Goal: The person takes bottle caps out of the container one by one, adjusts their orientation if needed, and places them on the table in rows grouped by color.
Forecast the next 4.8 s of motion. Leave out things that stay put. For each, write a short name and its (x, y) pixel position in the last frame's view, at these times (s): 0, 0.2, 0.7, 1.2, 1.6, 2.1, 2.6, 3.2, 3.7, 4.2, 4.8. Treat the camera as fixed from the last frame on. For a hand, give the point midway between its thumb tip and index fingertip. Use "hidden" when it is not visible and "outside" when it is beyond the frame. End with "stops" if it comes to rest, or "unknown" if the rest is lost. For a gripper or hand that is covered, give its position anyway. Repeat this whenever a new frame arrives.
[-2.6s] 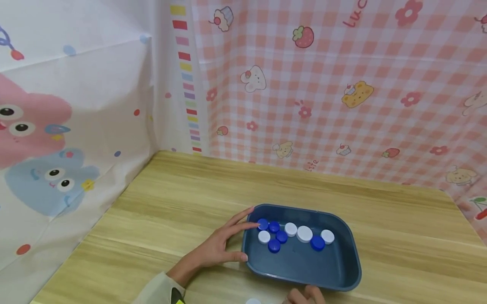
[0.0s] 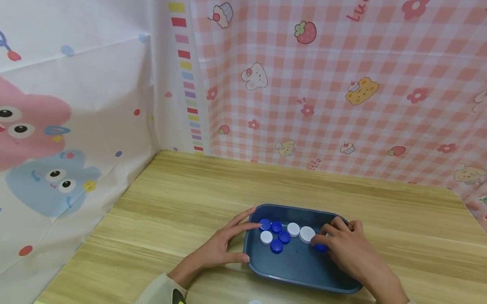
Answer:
blue bottle cap: (321, 247) (322, 248) (322, 249) (324, 251) (323, 254) (324, 264) (319, 289) hidden hidden hidden hidden
right hand: (313, 243) (314, 243) (314, 244) (315, 249) (315, 252) (315, 264) (305, 289) outside outside unknown

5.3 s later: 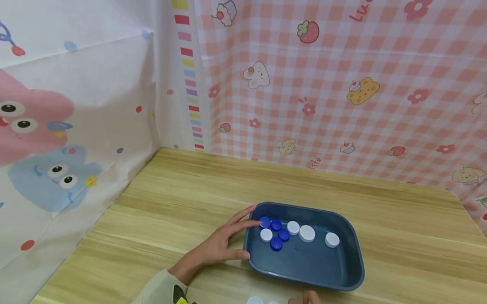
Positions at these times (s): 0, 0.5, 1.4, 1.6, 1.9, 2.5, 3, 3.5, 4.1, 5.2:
small white bottle cap: (332, 240) (332, 240) (332, 240) (332, 240) (332, 240) (332, 240) (331, 243) (330, 246) (332, 251) (325, 274)

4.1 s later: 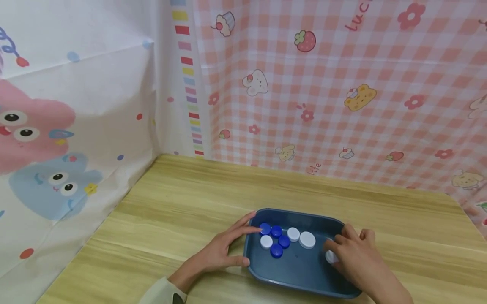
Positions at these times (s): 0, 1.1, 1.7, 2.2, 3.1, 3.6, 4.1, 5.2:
small white bottle cap: (332, 257) (325, 281) outside hidden hidden hidden hidden hidden
right hand: (323, 254) (317, 279) (302, 303) outside outside outside outside outside

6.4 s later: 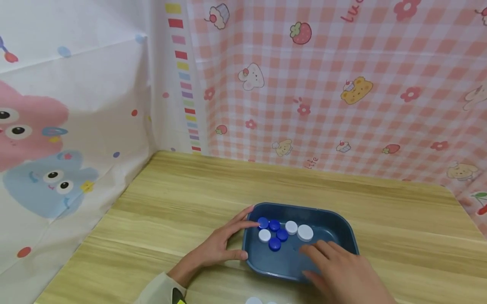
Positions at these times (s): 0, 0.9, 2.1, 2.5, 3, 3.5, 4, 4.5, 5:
large white bottle cap: (305, 232) (305, 232) (306, 241) (306, 241) (306, 243) (306, 248) (308, 268) (317, 292) (310, 301)
right hand: (294, 261) (298, 234) (298, 239) (298, 239) (299, 241) (298, 246) (296, 266) (303, 292) outside

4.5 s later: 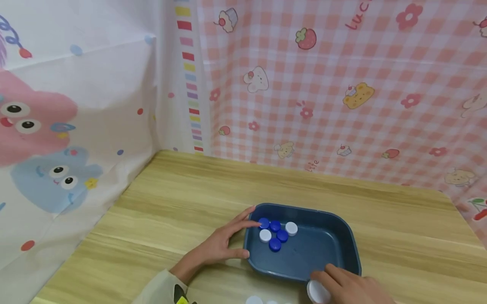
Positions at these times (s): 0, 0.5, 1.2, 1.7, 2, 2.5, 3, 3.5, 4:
large white bottle cap: (318, 291) (311, 301) hidden hidden hidden hidden hidden hidden hidden
right hand: (305, 291) outside outside outside outside outside (297, 294) (291, 265) (282, 257)

